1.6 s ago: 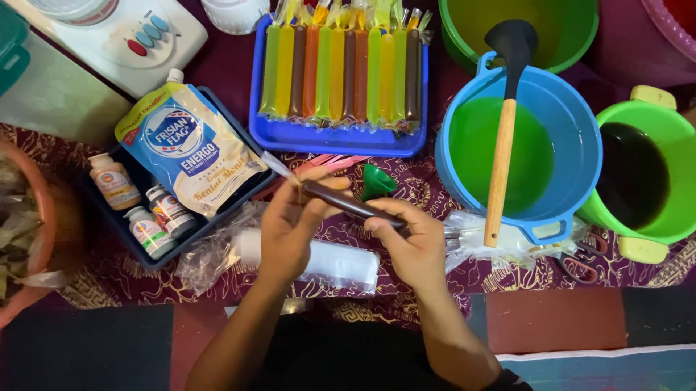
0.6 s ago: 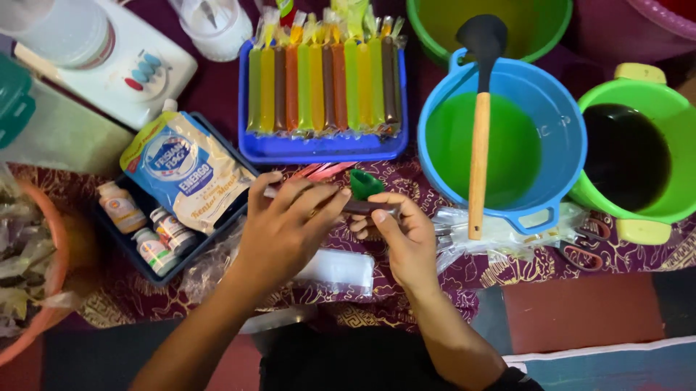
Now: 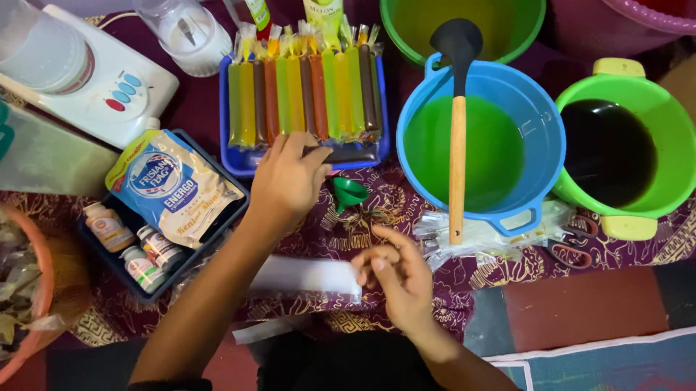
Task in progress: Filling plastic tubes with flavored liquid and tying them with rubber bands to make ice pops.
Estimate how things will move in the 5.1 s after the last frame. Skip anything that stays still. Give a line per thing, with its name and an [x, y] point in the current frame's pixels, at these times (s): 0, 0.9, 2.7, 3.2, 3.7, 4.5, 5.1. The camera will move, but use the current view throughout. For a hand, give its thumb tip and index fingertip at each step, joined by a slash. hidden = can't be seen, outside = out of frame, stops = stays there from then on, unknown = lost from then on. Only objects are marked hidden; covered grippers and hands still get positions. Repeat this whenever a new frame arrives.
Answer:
left hand: [328, 165]/[325, 151] [316, 154]/[316, 154] unknown
right hand: [373, 261]/[374, 229] [372, 273]/[373, 244] [361, 273]/[359, 276] [365, 268]/[361, 270] [371, 275]/[365, 278] [467, 265]/[475, 254] [470, 257]/[473, 249]

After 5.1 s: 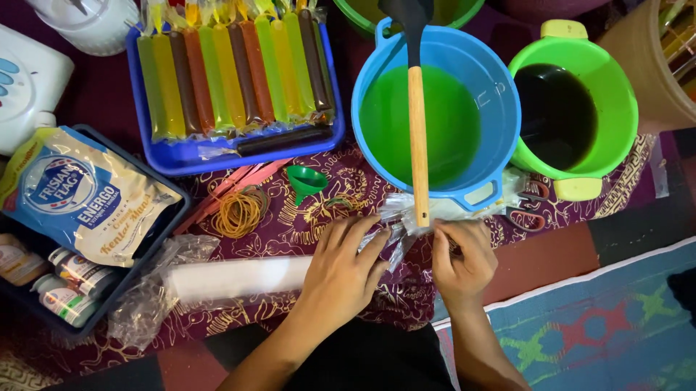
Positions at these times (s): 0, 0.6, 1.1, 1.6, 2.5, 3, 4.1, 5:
small green funnel: [306, 181] [306, 181] [306, 181] [306, 181] [308, 189] [329, 220] [337, 255] [332, 271]
empty clear plastic tube: [448, 220] [447, 279] [341, 332] [278, 284] [265, 233] [289, 263] hidden hidden
left hand: [387, 262]/[386, 230] [391, 272]/[388, 253] outside/[364, 341] [294, 288]/[298, 276] [294, 235]/[292, 227] [314, 261]/[309, 251] [321, 294]/[319, 273] [316, 279]/[304, 278]
right hand: [437, 233]/[440, 225] [443, 309]/[463, 290] [351, 346]/[359, 347] [335, 232]/[333, 203] [330, 205]/[321, 201] [360, 243]/[358, 232] [356, 285]/[357, 268] [350, 306]/[349, 293]

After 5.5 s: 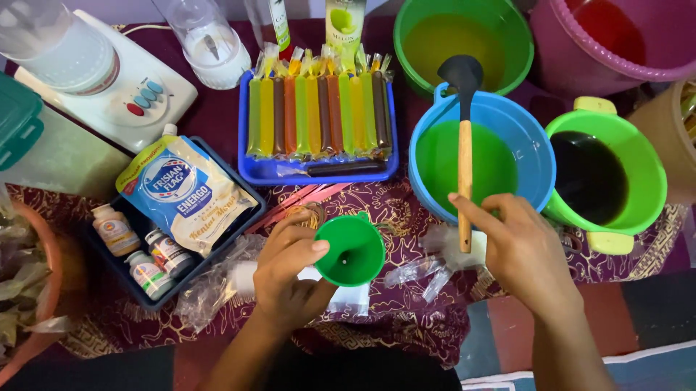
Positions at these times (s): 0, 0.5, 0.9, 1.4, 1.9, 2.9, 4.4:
small green funnel: [348, 251] [345, 243] [346, 241] [332, 204] [322, 177] [313, 172] [321, 167]
black ladle with wooden handle: [464, 139] [480, 135] [513, 124] [556, 136] [557, 173] [529, 176] [465, 135]
empty clear plastic tube: hidden hidden hidden [344, 243] [339, 215] [335, 212] [332, 211]
left hand: [349, 261]/[322, 246] [348, 261]/[321, 236] [348, 260]/[319, 235] [330, 222]/[296, 196] [325, 200]/[285, 179] [325, 193]/[281, 169] [329, 192]/[286, 169]
right hand: [490, 232]/[456, 199] [472, 205]/[477, 195] [530, 176]/[537, 149] [595, 198]/[601, 184] [645, 240]/[640, 225] [542, 251]/[551, 251] [329, 367]/[340, 324]

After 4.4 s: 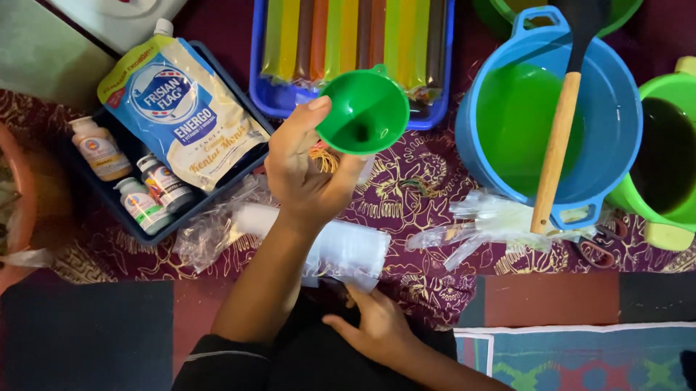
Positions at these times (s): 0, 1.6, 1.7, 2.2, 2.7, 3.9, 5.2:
small green funnel: [362, 112] outside outside outside outside outside outside
empty clear plastic tube: [367, 171] [111, 313] [91, 339] [114, 307] [133, 290] [163, 272] [181, 272]
stack of clear plastic sleeves: [321, 242] [287, 231] [279, 230] [311, 240] [305, 229] stops
left hand: [364, 144]/[317, 108] outside outside outside outside [45, 304]/outside [59, 306]/[5, 311]
right hand: [330, 321]/[346, 279] [306, 284]/[271, 269] [312, 271]/[270, 261] [316, 219]/[305, 203] [322, 278]/[316, 208] [312, 253]/[302, 199] [293, 227]/[291, 224]

